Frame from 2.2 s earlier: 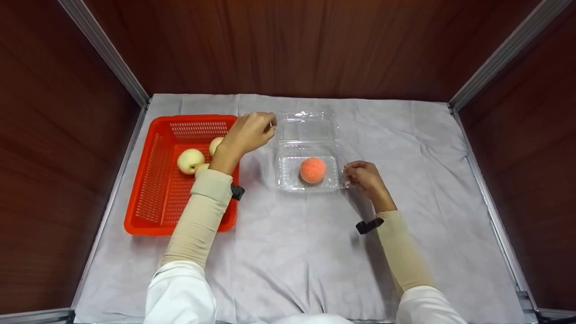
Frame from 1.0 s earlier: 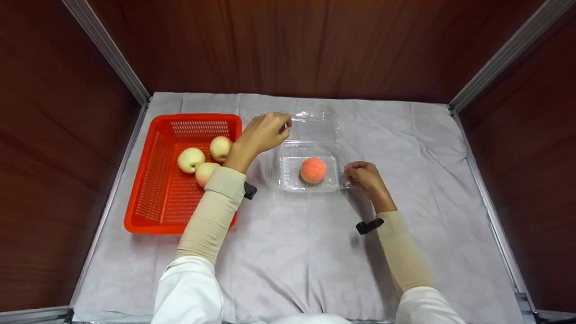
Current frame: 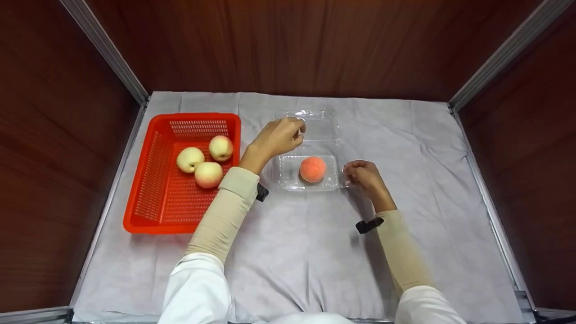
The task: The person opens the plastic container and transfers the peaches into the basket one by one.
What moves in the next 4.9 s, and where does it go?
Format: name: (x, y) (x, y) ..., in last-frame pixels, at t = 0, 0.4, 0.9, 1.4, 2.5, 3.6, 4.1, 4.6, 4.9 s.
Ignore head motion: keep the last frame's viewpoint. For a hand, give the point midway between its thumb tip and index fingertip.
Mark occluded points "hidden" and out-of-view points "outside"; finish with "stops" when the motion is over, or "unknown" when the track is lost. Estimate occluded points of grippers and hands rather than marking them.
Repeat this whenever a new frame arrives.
left hand: (306, 132) (311, 136) (315, 139) (320, 145) (325, 153) (327, 159) (327, 162) stops

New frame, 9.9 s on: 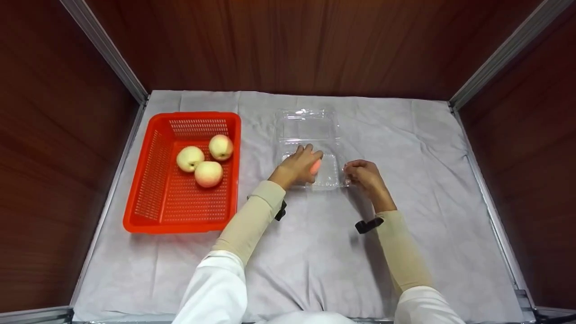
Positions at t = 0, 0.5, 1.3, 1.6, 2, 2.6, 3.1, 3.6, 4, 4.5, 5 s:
orange-pink peach: (309, 165) (308, 162) (307, 157) (305, 156) (304, 154) (303, 151) (302, 150) (305, 148) (303, 146) (301, 144) (299, 142)
left hand: (321, 166) (320, 163) (319, 160) (317, 158) (316, 155) (315, 154) (315, 152) (317, 150) (316, 149) (313, 146) (310, 145)

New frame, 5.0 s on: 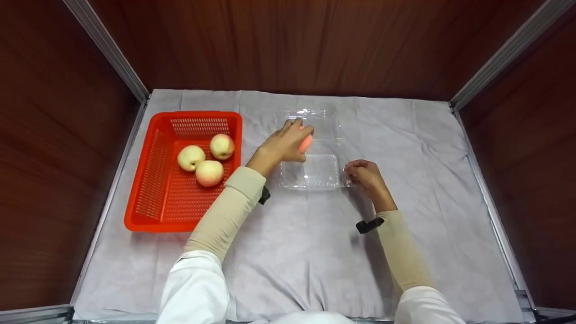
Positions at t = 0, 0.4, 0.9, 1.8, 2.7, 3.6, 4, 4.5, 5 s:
orange-pink peach: (300, 141) (297, 140) (295, 138) (291, 138) (285, 136) (278, 135) (275, 135) (269, 134) (266, 133)
left hand: (311, 145) (310, 144) (308, 142) (306, 141) (298, 140) (293, 138) (288, 137) (284, 135) (280, 134)

